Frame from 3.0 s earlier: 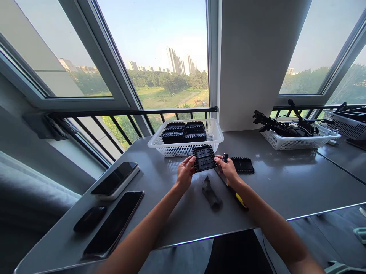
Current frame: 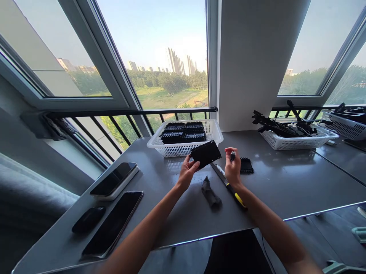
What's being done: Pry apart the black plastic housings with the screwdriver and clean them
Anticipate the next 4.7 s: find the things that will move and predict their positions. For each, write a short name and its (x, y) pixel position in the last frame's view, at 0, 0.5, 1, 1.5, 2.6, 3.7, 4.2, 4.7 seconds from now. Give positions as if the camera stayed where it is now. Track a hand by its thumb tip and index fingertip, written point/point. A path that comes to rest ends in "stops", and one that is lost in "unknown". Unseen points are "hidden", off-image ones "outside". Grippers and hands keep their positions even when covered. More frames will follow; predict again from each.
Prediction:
black plastic housing: (205, 155) (206, 152) (210, 155) (212, 155) (214, 155) (213, 155) (210, 155) (201, 150)
blue-handled deburring tool: (232, 157) (217, 164) (214, 168) (212, 170) (213, 173) (216, 170) (221, 168) (213, 166)
left hand: (201, 162)/(198, 155) (203, 164)/(199, 153) (203, 164)/(201, 156) (200, 162)/(204, 159) (206, 166)/(202, 157) (204, 164)/(200, 156) (202, 163)/(198, 156) (196, 160)/(191, 155)
right hand: (226, 152)/(226, 151) (219, 152)/(215, 161) (214, 158)/(211, 168) (211, 161)/(210, 170) (212, 166)/(213, 172) (215, 161)/(216, 169) (220, 160)/(220, 166) (211, 161)/(213, 164)

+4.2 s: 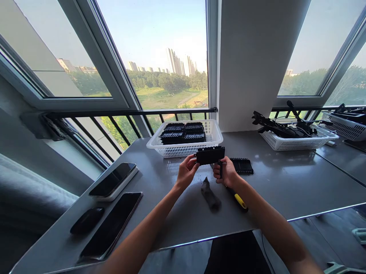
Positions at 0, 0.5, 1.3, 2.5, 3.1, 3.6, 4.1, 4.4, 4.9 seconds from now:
black plastic housing: (210, 155) (201, 151) (201, 158) (201, 162) (201, 164) (200, 164) (197, 161) (202, 163) (210, 171)
blue-handled deburring tool: (221, 169) (213, 167) (209, 177) (213, 182) stops
flat file with yellow and black handle: (233, 193) (233, 193) (233, 193) (233, 193) (229, 191) (229, 189) (235, 180) (242, 167) (225, 179)
left hand: (201, 163)/(198, 156) (195, 161)/(191, 155) (189, 164)/(190, 165) (195, 165)/(193, 155) (196, 164)/(192, 158) (196, 165)/(191, 158) (193, 162)/(187, 156) (197, 163)/(190, 158) (205, 171)/(198, 165)
right hand: (220, 160)/(220, 167) (211, 161)/(213, 164) (209, 171)/(211, 174) (213, 163)/(214, 165) (230, 192)/(229, 188) (227, 193)/(228, 187) (236, 186)/(235, 180) (242, 174)/(237, 173) (230, 177)/(235, 184)

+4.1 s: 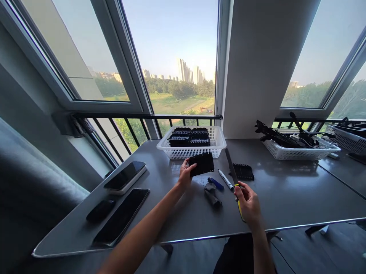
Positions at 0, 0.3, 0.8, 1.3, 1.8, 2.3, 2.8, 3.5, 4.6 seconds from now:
black plastic housing: (201, 164) (206, 165) (213, 173) (217, 179) (216, 179) (215, 178) stops
flat file with yellow and black handle: (236, 183) (242, 170) (227, 181) (224, 184) (227, 182) (237, 178) (235, 179) (238, 178) (235, 179)
left hand: (198, 164)/(193, 159) (202, 165)/(195, 160) (209, 173)/(202, 167) (213, 177)/(207, 172) (213, 177)/(207, 172) (212, 176)/(206, 171) stops
right hand: (237, 188)/(236, 184) (243, 177)/(238, 176) (231, 180)/(236, 187) (226, 181)/(233, 189) (230, 180)/(236, 188) (236, 177)/(241, 186) stops

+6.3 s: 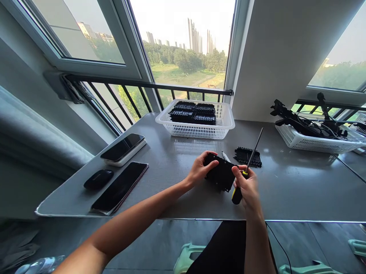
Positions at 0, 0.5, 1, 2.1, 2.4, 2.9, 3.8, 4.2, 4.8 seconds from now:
black plastic housing: (220, 172) (221, 161) (218, 173) (214, 166) (213, 165) (212, 166) (213, 165) (212, 166) (210, 161)
flat file with yellow and black handle: (248, 166) (247, 167) (243, 167) (222, 174) (223, 173) (227, 171) (218, 175) (226, 171) (230, 172)
left hand: (219, 162)/(218, 156) (213, 156)/(214, 151) (223, 168)/(219, 163) (217, 163)/(208, 156) (215, 161)/(208, 156) (215, 160)/(207, 155) (216, 162)/(207, 156) (214, 159)/(207, 154) (210, 154)/(203, 147)
right hand: (234, 167)/(237, 169) (234, 169)/(236, 168) (237, 166)/(232, 169) (222, 172)/(224, 190) (223, 172)/(224, 190) (228, 172)/(228, 187) (217, 175)/(220, 193) (228, 172)/(228, 186) (219, 175)/(221, 178)

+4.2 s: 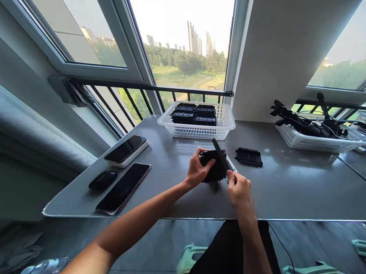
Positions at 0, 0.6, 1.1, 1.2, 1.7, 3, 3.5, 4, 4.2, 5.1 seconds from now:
black plastic housing: (213, 166) (212, 161) (223, 169) (222, 168) stops
flat file with yellow and black handle: (228, 171) (231, 172) (251, 167) (256, 166) (234, 172) (231, 172) (233, 172) (237, 170) (252, 169) (233, 172)
left hand: (216, 159)/(208, 154) (211, 154)/(204, 147) (220, 164)/(217, 158) (220, 163)/(214, 158) (219, 162)/(212, 157) stops
right hand: (229, 171)/(229, 185) (220, 174)/(223, 178) (246, 166)/(244, 177) (253, 167)/(248, 177) (234, 171)/(241, 182) (230, 170)/(241, 180) (234, 169)/(243, 180) (239, 168)/(245, 179) (248, 166)/(251, 176) (233, 169)/(238, 180)

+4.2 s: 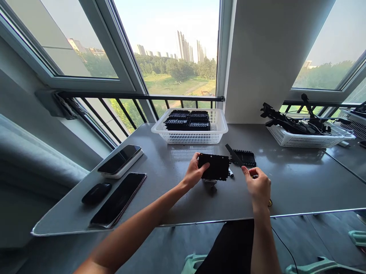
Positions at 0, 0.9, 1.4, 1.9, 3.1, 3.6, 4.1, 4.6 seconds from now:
black plastic housing: (214, 167) (215, 169) (218, 172) (218, 177) (213, 172) (210, 170) stops
flat file with yellow and black handle: (245, 170) (227, 174) (239, 171) (240, 173) (238, 171) (221, 177) (224, 175) (225, 175)
left hand: (212, 163)/(204, 159) (213, 164)/(206, 161) (217, 168)/(209, 163) (217, 170)/(213, 161) (215, 169)/(209, 164) (212, 167)/(205, 162) stops
right hand: (242, 167)/(246, 176) (227, 171)/(233, 181) (230, 170)/(238, 168) (233, 172)/(232, 172) (238, 168)/(229, 173) (220, 175)/(220, 188) (223, 174)/(221, 185) (223, 173)/(222, 185)

